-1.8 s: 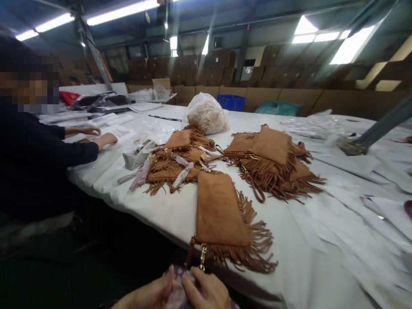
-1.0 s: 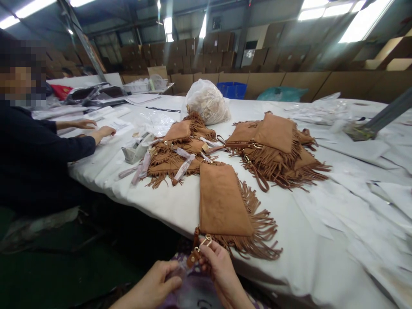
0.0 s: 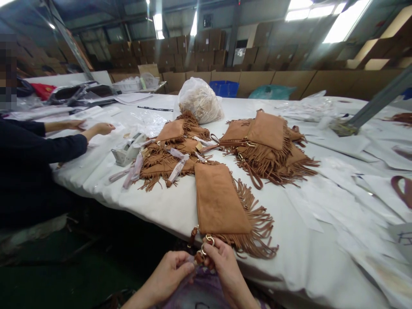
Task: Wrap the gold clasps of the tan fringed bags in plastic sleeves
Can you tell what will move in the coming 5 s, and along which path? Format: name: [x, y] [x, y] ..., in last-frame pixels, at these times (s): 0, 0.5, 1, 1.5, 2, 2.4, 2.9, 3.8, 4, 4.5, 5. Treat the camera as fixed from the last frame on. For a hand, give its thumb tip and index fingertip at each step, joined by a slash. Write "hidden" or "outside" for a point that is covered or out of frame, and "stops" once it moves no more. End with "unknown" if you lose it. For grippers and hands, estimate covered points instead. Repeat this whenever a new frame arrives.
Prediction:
clear plastic sleeve: [191, 267] [190, 267] [194, 267] [198, 253] [200, 259] [192, 255] [187, 256] stops
left hand: [195, 264]/[196, 272] [195, 269]/[192, 284] [196, 264]/[204, 279] [203, 249]/[202, 265] [203, 247]/[204, 265] [198, 240]/[194, 259] [190, 238]/[192, 250] [194, 245]/[194, 252] [189, 243]/[189, 252] [190, 241]/[192, 248] [196, 235]/[196, 248]
right hand: [203, 241]/[202, 243] [206, 239]/[205, 245] [207, 239]/[205, 244] [200, 245]/[200, 254] [204, 241]/[203, 255] [207, 250]/[201, 246] [205, 245]/[199, 244] [196, 244]/[194, 247] [197, 244]/[194, 248] [195, 243]/[195, 248] [196, 237]/[195, 242]

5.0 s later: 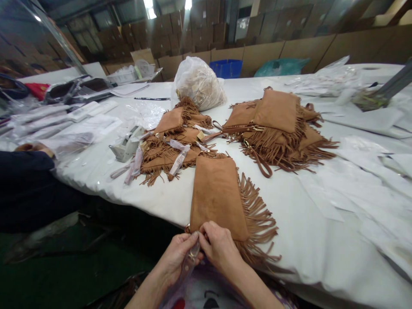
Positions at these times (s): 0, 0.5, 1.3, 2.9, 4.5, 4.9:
tan fringed bag with gold clasp: [218, 196] [218, 196] [222, 198] [218, 198] [224, 202] [221, 202]
left hand: [200, 231]/[202, 244] [198, 229]/[201, 234] [203, 219]/[202, 235] [193, 247]/[196, 259] [200, 258]/[198, 261] [193, 252]/[188, 259]
right hand: [201, 233]/[201, 237] [204, 220]/[203, 227] [190, 235]/[192, 247] [192, 229]/[193, 244] [231, 293]/outside [196, 241]/[200, 256]

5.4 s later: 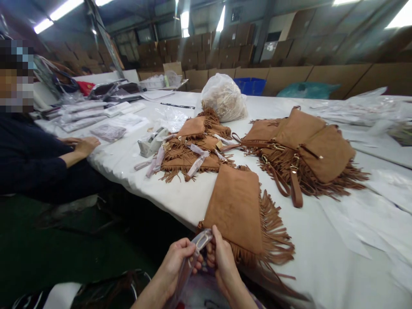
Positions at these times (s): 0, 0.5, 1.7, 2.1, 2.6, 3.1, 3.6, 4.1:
clear plastic sleeve: [199, 245] [195, 249] [198, 243] [199, 243] [198, 242] [206, 244] [204, 249] [207, 248]
left hand: [198, 243]/[194, 252] [193, 264]/[194, 263] [195, 239]/[197, 258] [195, 240]/[197, 252] [195, 238]/[195, 243] [203, 253]/[209, 251] [195, 269]/[205, 263] [201, 240]/[204, 253]
right hand: [213, 225]/[213, 250] [200, 234]/[207, 250] [194, 239]/[197, 250] [196, 233]/[199, 249] [198, 232]/[199, 248] [208, 228]/[202, 237] [204, 228]/[207, 247] [207, 229]/[210, 251]

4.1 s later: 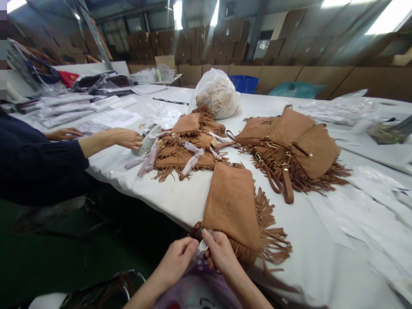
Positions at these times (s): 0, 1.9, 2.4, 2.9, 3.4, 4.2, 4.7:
tan fringed bag with gold clasp: [232, 204] hidden hidden [244, 199] [235, 200] stops
clear plastic sleeve: [202, 247] hidden hidden [214, 234] [203, 236] [202, 241] [207, 238]

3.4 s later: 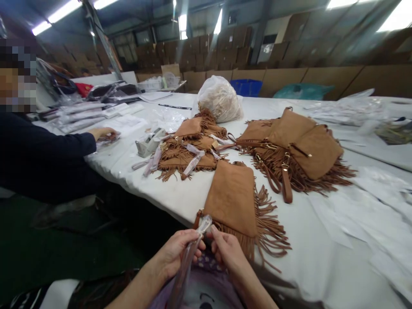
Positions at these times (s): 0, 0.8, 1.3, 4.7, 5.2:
clear plastic sleeve: [202, 230] [201, 235] [206, 232] hidden [208, 225]
left hand: [202, 232]/[204, 238] [202, 237]/[203, 246] [204, 241]/[205, 253] unknown
right hand: [211, 225]/[208, 241] [198, 220]/[203, 238] [197, 231]/[201, 245] outside [337, 233]/[343, 240]

